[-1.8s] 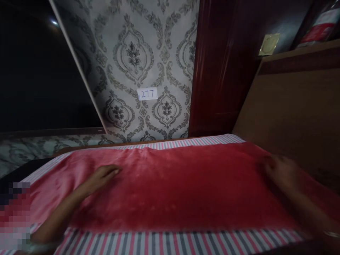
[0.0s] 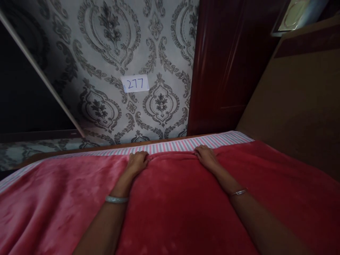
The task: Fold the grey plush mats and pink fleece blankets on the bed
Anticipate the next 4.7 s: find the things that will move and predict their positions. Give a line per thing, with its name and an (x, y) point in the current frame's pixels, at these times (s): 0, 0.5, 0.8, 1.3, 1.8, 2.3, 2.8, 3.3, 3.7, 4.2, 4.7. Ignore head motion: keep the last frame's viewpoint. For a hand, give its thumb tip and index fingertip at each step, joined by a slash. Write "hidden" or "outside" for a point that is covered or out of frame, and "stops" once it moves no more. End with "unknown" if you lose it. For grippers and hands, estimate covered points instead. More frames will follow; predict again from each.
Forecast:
pink fleece blanket: (162, 205) (161, 207) (160, 207) (161, 192) (159, 190) (160, 187) (159, 187) (153, 190) (154, 190) (154, 192) (152, 192)
left hand: (148, 158)/(148, 158) (148, 156)/(144, 162) (145, 153)/(142, 158) (139, 140)/(141, 137) (143, 149)/(145, 147) (144, 146)/(145, 146) (144, 154)/(146, 149) (125, 239)/(129, 215) (99, 238)/(112, 226) (143, 230)/(149, 224) (131, 237)/(144, 231)
right hand: (195, 152)/(194, 152) (199, 148)/(196, 148) (199, 147)/(196, 147) (199, 132)/(196, 133) (191, 142)/(189, 143) (191, 141)/(188, 141) (202, 149)/(196, 147) (243, 221)/(236, 204) (272, 218)/(264, 214) (218, 220)/(211, 215) (225, 230)/(221, 234)

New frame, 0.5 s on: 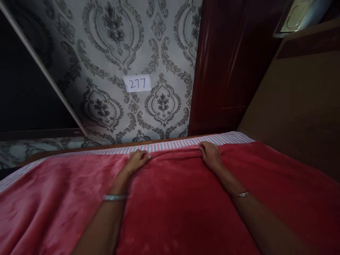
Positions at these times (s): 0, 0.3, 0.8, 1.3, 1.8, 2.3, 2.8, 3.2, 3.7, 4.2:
pink fleece blanket: (162, 205) (162, 206) (162, 190) (160, 189) (161, 186) (161, 186) (155, 189) stops
left hand: (150, 155)/(146, 161) (147, 152)/(144, 157) (141, 139)/(143, 136) (145, 148)/(147, 147) (145, 145)/(146, 145) (146, 153)/(147, 148) (127, 236)/(131, 212) (102, 234)/(114, 223) (145, 228)/(151, 222) (133, 234)/(146, 229)
right hand: (200, 147)/(198, 148) (201, 147)/(198, 147) (200, 131)/(197, 132) (192, 142)/(190, 143) (192, 140)/(189, 140) (203, 149)/(198, 147) (245, 220)/(238, 203) (274, 218)/(266, 213) (220, 219)/(213, 213) (227, 229)/(222, 233)

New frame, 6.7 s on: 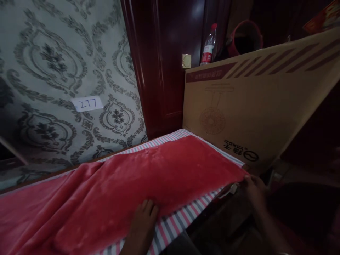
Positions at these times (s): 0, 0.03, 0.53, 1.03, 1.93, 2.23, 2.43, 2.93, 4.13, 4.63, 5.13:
pink fleece blanket: (104, 203) (104, 203) (108, 203) (107, 201) (123, 191) (121, 187) (121, 187) (120, 187) (118, 190) (109, 197) (106, 199)
left hand: (147, 212)/(157, 207) (147, 213)/(157, 207) (148, 215)/(158, 207) (152, 163)/(155, 162) (151, 149)/(152, 149) (150, 149)/(153, 147) (150, 149)/(154, 148) (150, 149)/(153, 147) (158, 153)/(163, 150) (162, 157)/(163, 150) (171, 171)/(170, 161)
right hand: (244, 173)/(245, 177) (243, 174)/(245, 178) (238, 174)/(242, 177) (186, 163)/(182, 161) (178, 160)/(174, 154) (175, 145)/(171, 142) (167, 144)/(165, 143) (168, 144)/(167, 145) (163, 151)/(160, 148) (177, 204)/(170, 190) (187, 170)/(186, 159)

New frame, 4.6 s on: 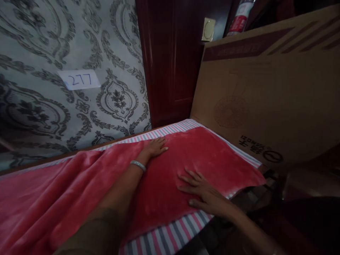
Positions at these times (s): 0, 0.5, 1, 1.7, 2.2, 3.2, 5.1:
pink fleece blanket: (109, 191) (106, 193) (115, 178) (131, 166) (133, 163) (132, 164) (128, 192)
left hand: (167, 148)/(167, 140) (178, 165)/(176, 153) (184, 141)/(185, 137) (184, 132)/(181, 134) (183, 129)/(182, 133) (183, 129)/(182, 133) (158, 135)/(154, 139)
right hand: (186, 204)/(177, 187) (196, 165)/(194, 153) (204, 154)/(200, 146) (243, 161)/(241, 160) (247, 163)/(244, 161) (205, 162)/(199, 149) (228, 140)/(227, 144)

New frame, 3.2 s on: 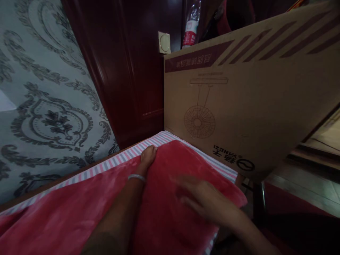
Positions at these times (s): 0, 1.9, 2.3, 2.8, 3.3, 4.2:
pink fleece blanket: (82, 220) outside outside outside outside outside
left hand: (156, 148)/(156, 153) (125, 162)/(120, 168) (105, 174)/(100, 180) (86, 186)/(85, 188) (63, 197)/(66, 197) unknown
right hand: (179, 198)/(170, 178) (204, 155)/(205, 157) (209, 160)/(211, 163) unknown

